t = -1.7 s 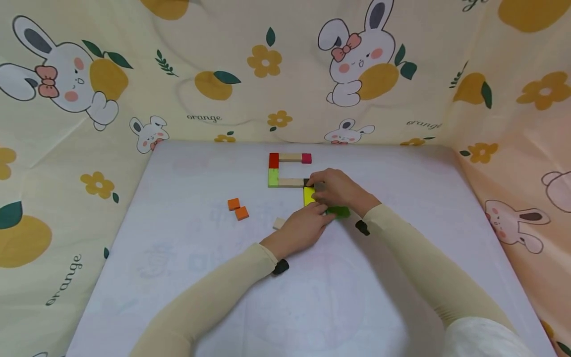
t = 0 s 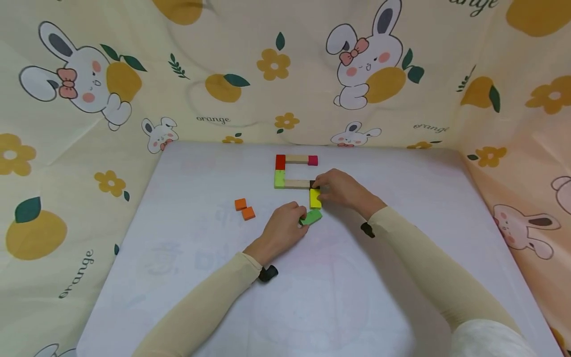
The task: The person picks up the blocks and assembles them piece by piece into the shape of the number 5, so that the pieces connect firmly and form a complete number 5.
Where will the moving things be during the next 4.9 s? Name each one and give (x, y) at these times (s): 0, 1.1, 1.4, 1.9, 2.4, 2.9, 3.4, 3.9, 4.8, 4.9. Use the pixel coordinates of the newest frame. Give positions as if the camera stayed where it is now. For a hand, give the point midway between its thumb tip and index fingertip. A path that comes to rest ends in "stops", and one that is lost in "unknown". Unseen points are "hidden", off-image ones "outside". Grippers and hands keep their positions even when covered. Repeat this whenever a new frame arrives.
left hand: (311, 224) (311, 224) (311, 223) (311, 223) (311, 224) (311, 223) (311, 223) (305, 218) (300, 227) (300, 227)
right hand: (320, 194) (322, 195) (322, 195) (322, 195) (322, 195) (322, 195) (323, 194) (333, 202) (324, 219) (324, 219)

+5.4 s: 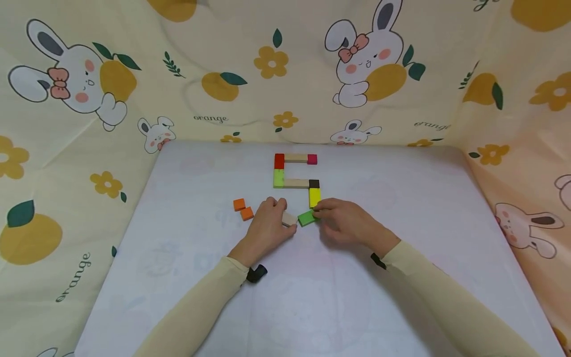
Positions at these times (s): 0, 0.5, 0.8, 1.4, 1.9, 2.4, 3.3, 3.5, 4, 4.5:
orange square block: (239, 204) (239, 204) (239, 204) (239, 204) (239, 204) (239, 204) (240, 202) (240, 201) (247, 195) (271, 198)
left hand: (295, 219) (296, 218) (297, 219) (296, 219) (296, 219) (291, 207) (248, 202) (248, 202) (257, 196) (281, 200)
right hand: (324, 220) (325, 221) (324, 222) (324, 222) (324, 221) (324, 219) (305, 232) stops

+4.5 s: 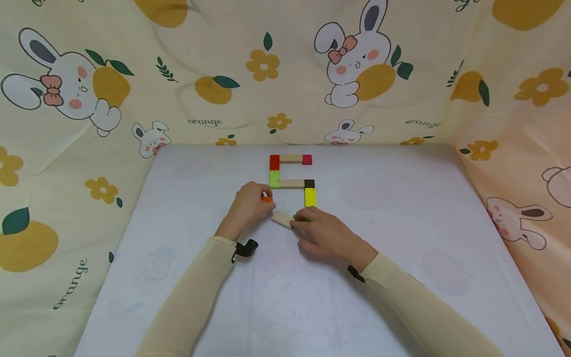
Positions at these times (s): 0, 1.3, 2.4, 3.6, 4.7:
orange square block: hidden hidden hidden (244, 214) (258, 199)
left hand: (277, 201) (279, 210) (282, 207) (251, 216) (265, 199)

